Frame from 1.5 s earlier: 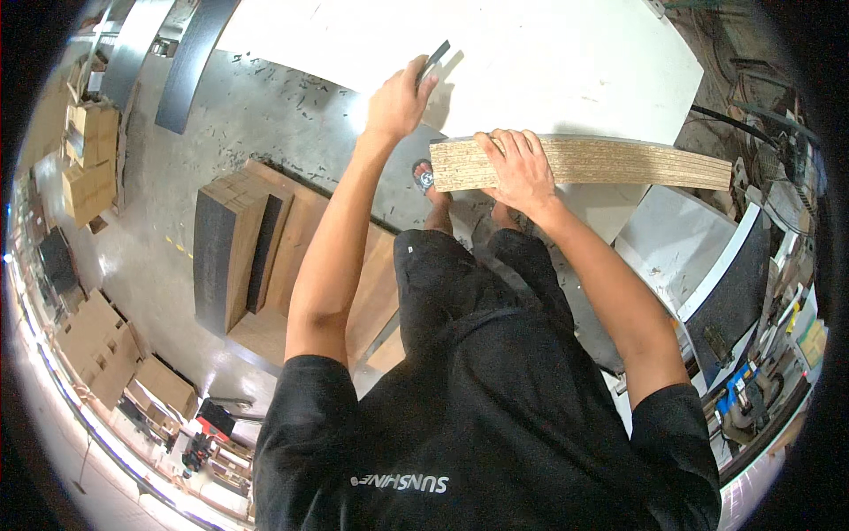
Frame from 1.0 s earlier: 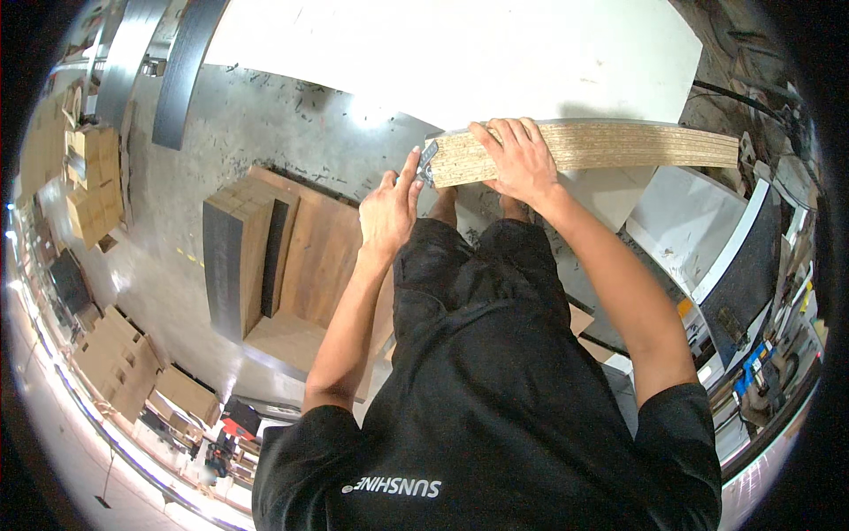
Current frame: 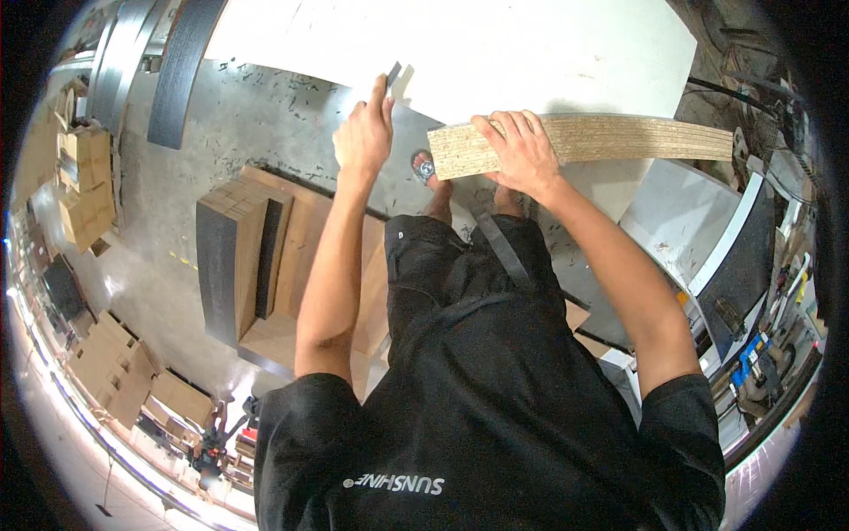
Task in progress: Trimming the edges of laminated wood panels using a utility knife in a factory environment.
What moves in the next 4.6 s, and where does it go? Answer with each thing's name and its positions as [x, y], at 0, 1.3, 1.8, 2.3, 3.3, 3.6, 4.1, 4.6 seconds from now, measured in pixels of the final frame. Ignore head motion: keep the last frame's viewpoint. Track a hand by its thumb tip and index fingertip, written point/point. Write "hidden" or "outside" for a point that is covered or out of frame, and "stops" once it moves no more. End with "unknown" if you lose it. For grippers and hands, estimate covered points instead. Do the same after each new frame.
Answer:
stack of long black laminated wood panels: [585, 138] [605, 144] [613, 151] [586, 162] [561, 127] [562, 126] [562, 126] [555, 126]
blue utility knife: [386, 85] [405, 50] stops
left hand: [393, 101]/[384, 77] [442, 192]/[418, 139] [458, 232]/[427, 172] [404, 204]/[405, 189] [421, 183]/[383, 124] [425, 181]/[388, 125] [349, 175]/[378, 131] [353, 165]/[382, 129]
right hand: [489, 165]/[477, 117] [649, 168]/[615, 138] [656, 161]/[640, 117] [645, 147]/[622, 137] [617, 96]/[622, 119] [567, 144]/[596, 79] [556, 148]/[561, 89] [559, 150]/[562, 91]

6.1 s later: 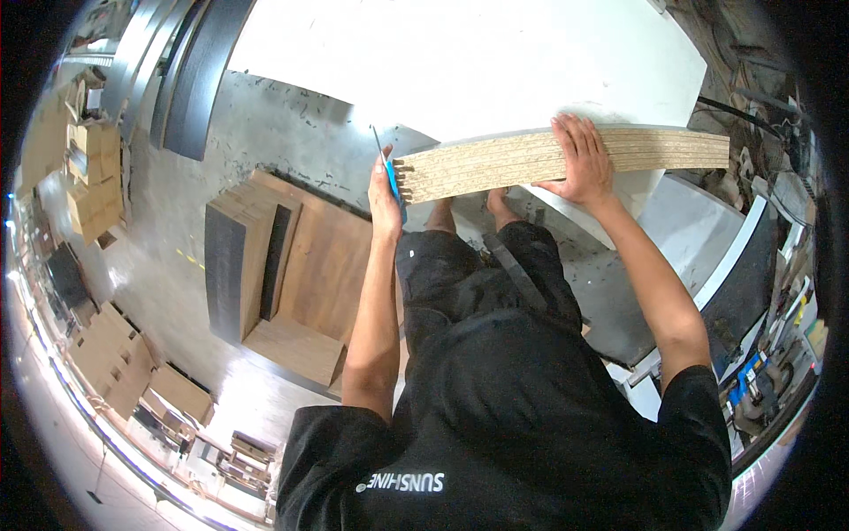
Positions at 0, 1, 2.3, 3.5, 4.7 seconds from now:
stack of long black laminated wood panels: [554, 155] [562, 152] [568, 154] stops
blue utility knife: [390, 175] [389, 177] [388, 177] [399, 238] [386, 220]
left hand: [376, 163]/[391, 148] [374, 161]/[387, 145] [374, 163]/[390, 149] [413, 240]/[397, 213] [400, 219]/[391, 189]
right hand: [536, 181]/[554, 120] [524, 182]/[529, 127] [504, 186]/[508, 133] stops

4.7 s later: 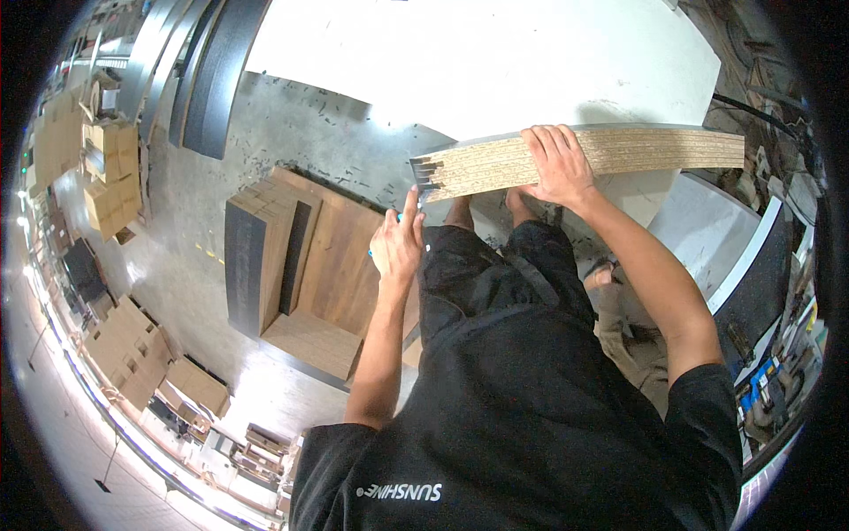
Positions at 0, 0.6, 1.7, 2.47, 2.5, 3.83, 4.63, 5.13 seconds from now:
stack of long black laminated wood panels: [588, 150] [589, 151] [594, 141] [602, 123] [602, 128] [582, 177] [481, 107] [382, 68]
blue utility knife: [406, 216] [401, 194] [421, 44] [452, 17] stops
left hand: [420, 216]/[411, 187] [415, 196]/[408, 165] [428, 65]/[416, 36] [410, 182]/[390, 137] [414, 182]/[395, 137] [426, 247]/[401, 202] [423, 302]/[370, 264] [397, 303]/[351, 270]
right hand: [520, 182]/[527, 130] [523, 182]/[528, 130] [504, 179]/[512, 127] [492, 173]/[499, 124] [495, 174]/[502, 125] [664, 168]/[649, 132] unknown

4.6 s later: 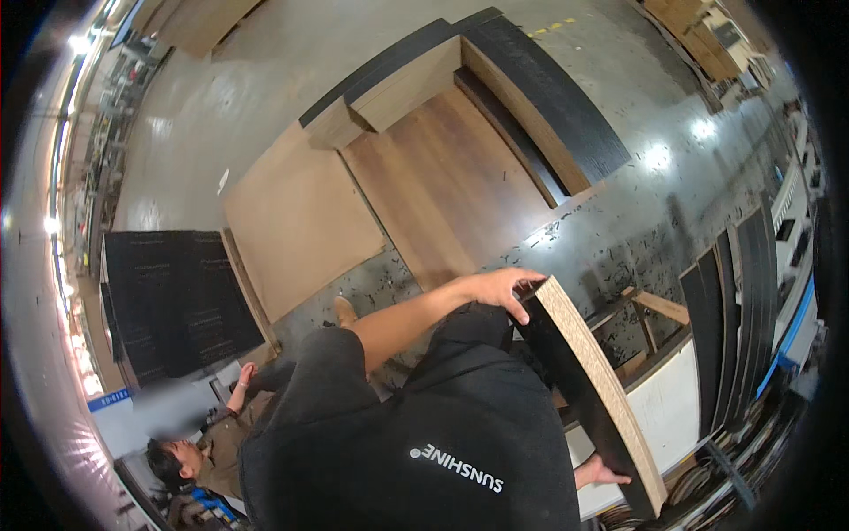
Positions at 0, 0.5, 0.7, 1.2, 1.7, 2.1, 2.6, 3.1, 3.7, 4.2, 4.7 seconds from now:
stack of long black laminated wood panels: [593, 392] [652, 373] [679, 345] [651, 240] [523, 194] [503, 173] [512, 181] [503, 193] [548, 153] [524, 143] [518, 125]
left hand: [522, 324]/[547, 283] [534, 311]/[549, 265] [542, 275]/[550, 232] [486, 176]/[502, 167] [446, 119]/[442, 116] [450, 81]/[443, 84] [464, 82]/[460, 83] [488, 104]/[490, 115] [507, 119]/[515, 125] [487, 106]/[490, 118] [503, 155]/[498, 150]
right hand: [634, 478]/[634, 452] [678, 427]/[672, 401] [676, 418]/[671, 390] [631, 387]/[619, 357] [567, 254]/[555, 240] [557, 198]/[548, 186] [554, 185]/[547, 179] [540, 217]/[531, 220] [579, 284]/[584, 279] [577, 238]/[575, 238] [551, 217]/[550, 220]

